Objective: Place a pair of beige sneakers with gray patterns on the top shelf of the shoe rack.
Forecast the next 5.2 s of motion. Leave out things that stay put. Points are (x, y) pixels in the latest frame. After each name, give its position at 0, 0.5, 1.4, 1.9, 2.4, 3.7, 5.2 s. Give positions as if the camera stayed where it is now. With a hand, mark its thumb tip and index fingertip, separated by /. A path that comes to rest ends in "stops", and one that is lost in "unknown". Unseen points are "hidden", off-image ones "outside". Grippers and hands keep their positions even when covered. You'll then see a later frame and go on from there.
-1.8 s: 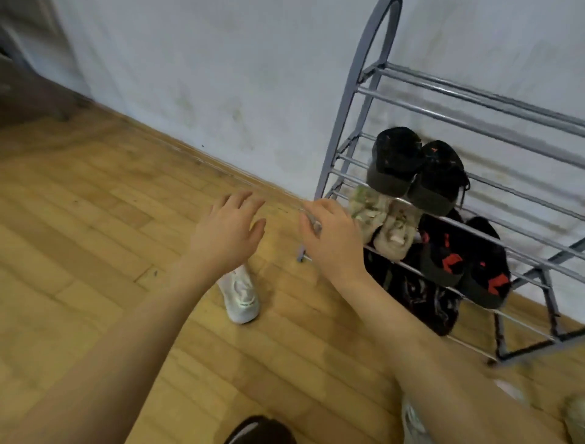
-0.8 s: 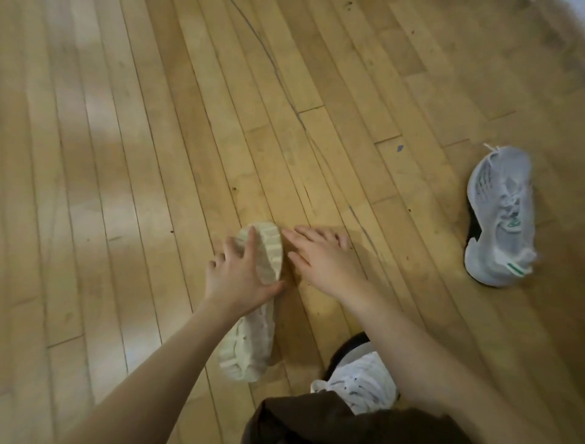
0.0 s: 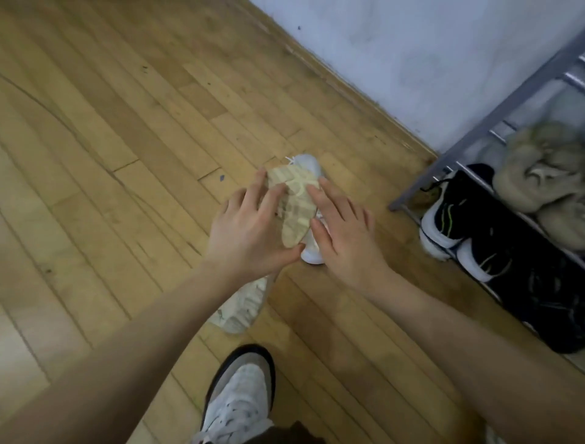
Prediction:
beige sneaker with gray pattern: (267, 245) (451, 340) (437, 363) (427, 341) (447, 362) (451, 359) (451, 359)
left hand: (303, 250)/(280, 193) (493, 361)/(488, 292) (470, 344)/(463, 317) (435, 353)/(425, 315) (453, 379)/(439, 344) outside outside
right hand: (313, 216)/(307, 186) (521, 338)/(522, 304) (487, 338)/(478, 311) (449, 346)/(462, 324) (473, 365)/(476, 340) outside outside

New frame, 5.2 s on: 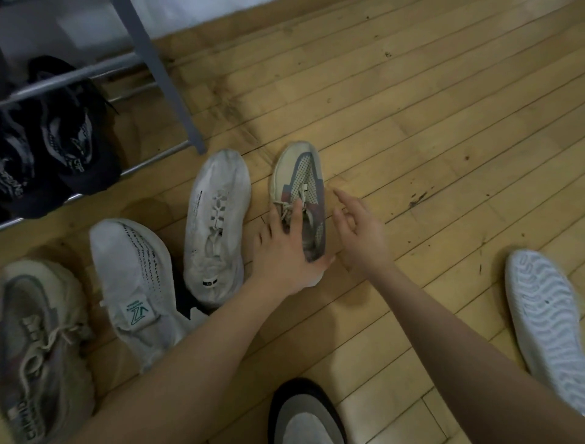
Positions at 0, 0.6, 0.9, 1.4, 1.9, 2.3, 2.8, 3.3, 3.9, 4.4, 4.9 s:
beige sneaker with gray pattern: (44, 352) (44, 352) (44, 352) (44, 352) (44, 352) (40, 351) (59, 303) (59, 300) outside hidden hidden
beige sneaker with gray pattern: (299, 209) (291, 187) (195, 201) outside outside outside outside outside outside hidden hidden
left hand: (332, 252)/(295, 194) (305, 259)/(291, 185) (212, 291)/(186, 211) outside outside outside (13, 431)/outside (18, 425)/outside outside unknown
right hand: (334, 206)/(334, 186) (314, 197)/(313, 172) (213, 218)/(216, 183) outside outside outside (58, 383)/(26, 353) (75, 389)/(39, 357) outside unknown

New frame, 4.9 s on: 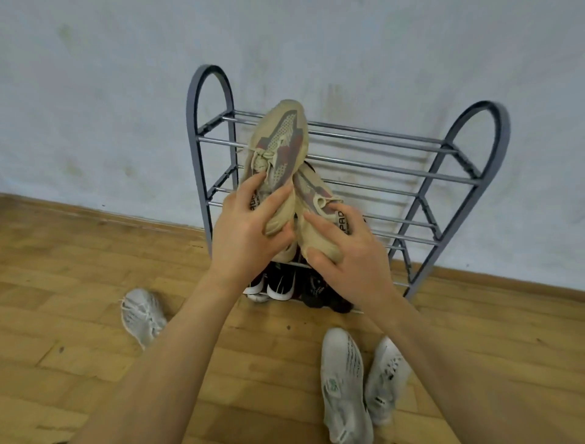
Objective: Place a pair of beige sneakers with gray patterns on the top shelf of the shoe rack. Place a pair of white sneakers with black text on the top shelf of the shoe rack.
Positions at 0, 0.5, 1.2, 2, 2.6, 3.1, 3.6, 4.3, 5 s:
beige sneaker with gray pattern: (318, 212) (368, 239) (377, 246) (379, 194) (374, 193) (374, 195) (386, 210) hidden hidden
beige sneaker with gray pattern: (274, 165) (310, 211) (323, 242) (345, 188) (340, 187) (340, 189) (352, 203) hidden hidden
left hand: (291, 220)/(288, 185) (324, 261)/(323, 229) (337, 292)/(333, 265) (357, 212)/(352, 199) (345, 220)/(347, 205) (345, 221)/(345, 204) (407, 270)/(411, 251) outside outside
right hand: (308, 244)/(305, 212) (356, 275)/(352, 242) (361, 281)/(363, 253) (362, 215)/(365, 200) (358, 216)/(361, 203) (359, 220)/(360, 205) (441, 273)/(439, 260) outside outside

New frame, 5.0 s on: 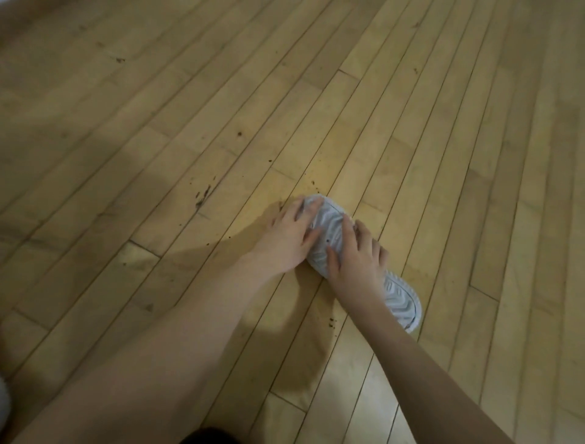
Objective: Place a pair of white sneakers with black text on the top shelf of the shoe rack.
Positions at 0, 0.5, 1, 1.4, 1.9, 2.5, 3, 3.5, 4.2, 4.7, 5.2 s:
white sneaker with black text: (358, 263) (333, 287) (87, 326) (25, 343) (41, 374) (83, 365) outside outside outside outside outside
left hand: (319, 226)/(320, 195) (268, 241)/(274, 224) (54, 276)/(63, 248) outside/(5, 303) (20, 340)/(10, 298) (92, 337)/(58, 312) outside outside outside outside (25, 358)/(4, 313)
right hand: (332, 246)/(348, 219) (299, 255)/(296, 236) (102, 287)/(98, 264) (53, 313)/(71, 286) (74, 358)/(71, 340) (121, 324)/(115, 290) (15, 345)/(1, 292) outside outside (28, 366)/(19, 331) (72, 333)/(50, 301)

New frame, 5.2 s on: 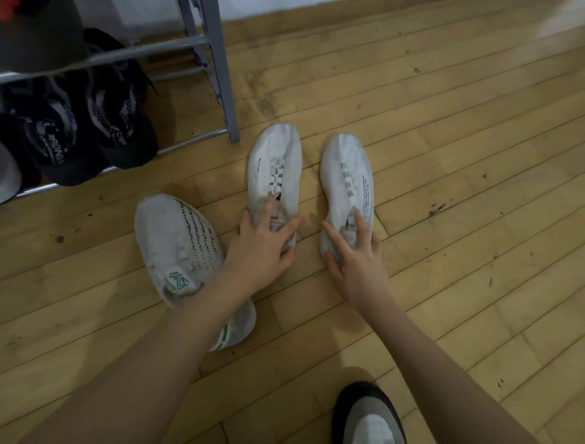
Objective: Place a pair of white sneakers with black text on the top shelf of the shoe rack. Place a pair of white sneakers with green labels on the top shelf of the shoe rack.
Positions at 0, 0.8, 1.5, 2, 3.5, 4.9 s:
white sneaker with black text: (274, 186) (267, 129) hidden hidden hidden hidden
white sneaker with black text: (347, 197) (378, 137) hidden hidden hidden hidden
left hand: (294, 248)/(301, 211) (307, 226)/(301, 168) unknown
right hand: (326, 252)/(327, 222) (334, 223)/(347, 175) unknown

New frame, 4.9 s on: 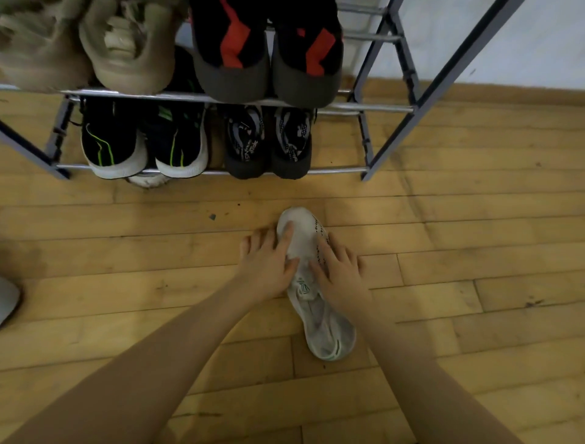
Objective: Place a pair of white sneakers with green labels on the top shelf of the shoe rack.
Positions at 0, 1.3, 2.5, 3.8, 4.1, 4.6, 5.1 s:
white sneaker with green label: (7, 298) (7, 298) (85, 247) (155, 244) (153, 242) (158, 245) (92, 243)
white sneaker with green label: (314, 282) (210, 266) (210, 266) (210, 262) (209, 252) (206, 246) (123, 244)
left hand: (298, 253)/(289, 217) (91, 247)/(91, 222) outside (166, 328)/(153, 284) (158, 330)/(151, 298) (156, 338)/(147, 300) (69, 346)/(50, 306)
right hand: (311, 257)/(316, 230) (121, 234)/(129, 213) outside (202, 342)/(191, 295) (197, 325)/(187, 284) (187, 318)/(179, 284) (101, 335)/(100, 299)

